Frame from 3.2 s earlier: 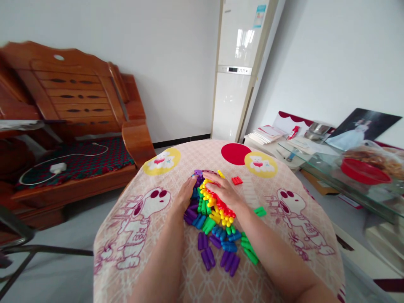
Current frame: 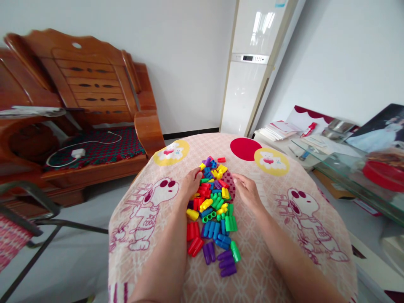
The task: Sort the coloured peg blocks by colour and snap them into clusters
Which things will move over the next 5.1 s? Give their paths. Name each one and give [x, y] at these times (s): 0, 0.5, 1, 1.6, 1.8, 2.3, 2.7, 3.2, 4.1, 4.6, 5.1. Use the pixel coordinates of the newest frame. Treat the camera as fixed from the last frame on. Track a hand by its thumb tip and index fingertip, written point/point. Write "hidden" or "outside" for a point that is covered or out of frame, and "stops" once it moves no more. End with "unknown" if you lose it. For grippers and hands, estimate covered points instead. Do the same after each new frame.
yellow peg block: [217, 174] [217, 172] [275, 172] [295, 184] stops
yellow peg block: [222, 169] [222, 169] [222, 169] [222, 169] [222, 169] [222, 169] [243, 173] [305, 174] [292, 182] [294, 182] [296, 182]
right hand: [234, 179]/[230, 175] [217, 175]/[215, 170] [274, 175]/[270, 169] [267, 176]/[266, 167] [233, 176]/[228, 169] [222, 173]/[219, 168] [246, 175]/[242, 176] [307, 176]/[303, 177] [292, 184]/[290, 184] [293, 185]/[293, 186] [228, 188]/[225, 184]

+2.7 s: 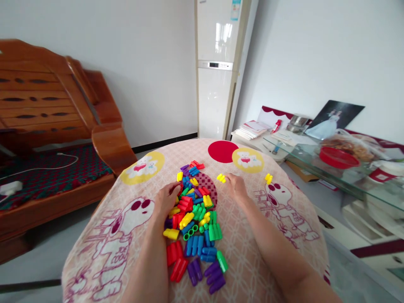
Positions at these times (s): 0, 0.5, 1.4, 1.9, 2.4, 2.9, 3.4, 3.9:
yellow peg block: [222, 178] [276, 169] [267, 177] stops
yellow peg block: [208, 201] [208, 201] [208, 201] [208, 201] [208, 201] [222, 193] [268, 170] [272, 181]
right hand: [226, 178]/[223, 180] [279, 169]/[277, 171] [268, 179]/[267, 180] [270, 180]/[270, 180] [209, 196]/[205, 192] [222, 196]/[216, 196] [268, 171]/[265, 170] [277, 178]/[276, 179]

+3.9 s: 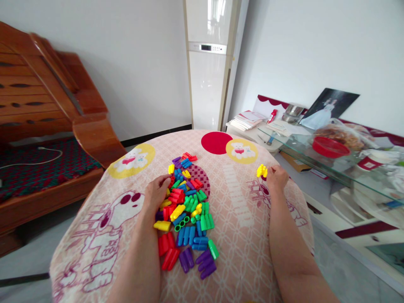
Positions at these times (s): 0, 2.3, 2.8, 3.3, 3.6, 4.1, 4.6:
yellow peg block: [177, 212] [268, 180] [267, 181] [266, 176] stops
right hand: [270, 168]/[268, 169] [270, 178]/[269, 177] [269, 180]/[268, 183] [272, 177]/[268, 177] [274, 174]/[270, 172] [205, 198]/[203, 199] [204, 211]/[197, 215]

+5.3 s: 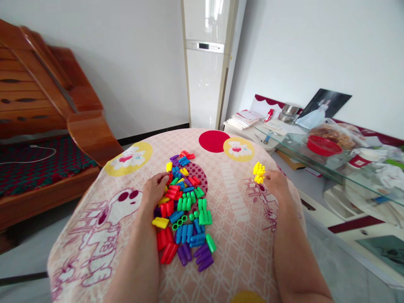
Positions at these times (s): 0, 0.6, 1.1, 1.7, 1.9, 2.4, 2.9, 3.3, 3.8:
yellow peg block: [160, 222] [160, 222] [160, 222] [203, 191] [220, 188] [218, 186] [255, 175] stops
left hand: [167, 177]/[169, 174] [166, 177]/[169, 174] [167, 177]/[171, 174] [159, 176]/[167, 173] [157, 179]/[159, 175] [169, 184]/[167, 179] [169, 183]/[167, 178] [170, 183]/[167, 178] [176, 188]/[175, 178]
right hand: [267, 178]/[263, 180] [264, 174]/[260, 172] [179, 217]/[177, 217] [208, 189]/[204, 191] [224, 184]/[221, 186] [219, 188]/[218, 189] [258, 175]/[254, 174] [259, 175]/[258, 172] [239, 176]/[235, 174]

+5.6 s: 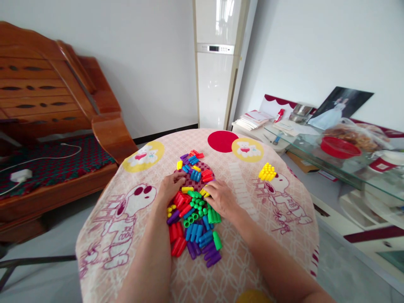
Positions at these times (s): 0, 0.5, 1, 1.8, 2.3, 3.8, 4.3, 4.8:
yellow peg block: [205, 192] [208, 190] [231, 174] hidden hidden hidden hidden hidden
yellow peg block: [187, 189] [187, 189] [187, 189] [187, 189] [187, 189] [187, 189] [250, 168] [259, 164]
left hand: [185, 179]/[187, 175] [185, 179]/[186, 174] [185, 179]/[186, 174] [185, 179]/[186, 174] [176, 177]/[180, 173] stops
right hand: [205, 198]/[203, 192] [207, 196]/[207, 191] [237, 176]/[231, 174] [265, 167]/[257, 169] [207, 182]/[205, 183] [249, 176]/[246, 179] [255, 169]/[249, 168] [262, 162]/[257, 164]

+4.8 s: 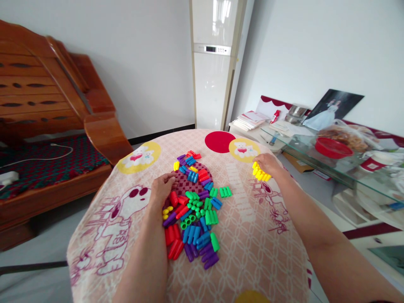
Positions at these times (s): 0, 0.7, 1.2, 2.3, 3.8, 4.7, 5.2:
yellow peg block: [194, 169] [194, 169] [194, 169] [194, 169] [243, 155] hidden hidden
left hand: [175, 179]/[177, 175] [155, 179]/[158, 173] [158, 178]/[160, 174] [161, 178]/[163, 175] stops
right hand: [259, 163]/[254, 165] [186, 197]/[186, 197] [158, 220]/[158, 221] [254, 159]/[256, 159] [247, 154]/[243, 153] unknown

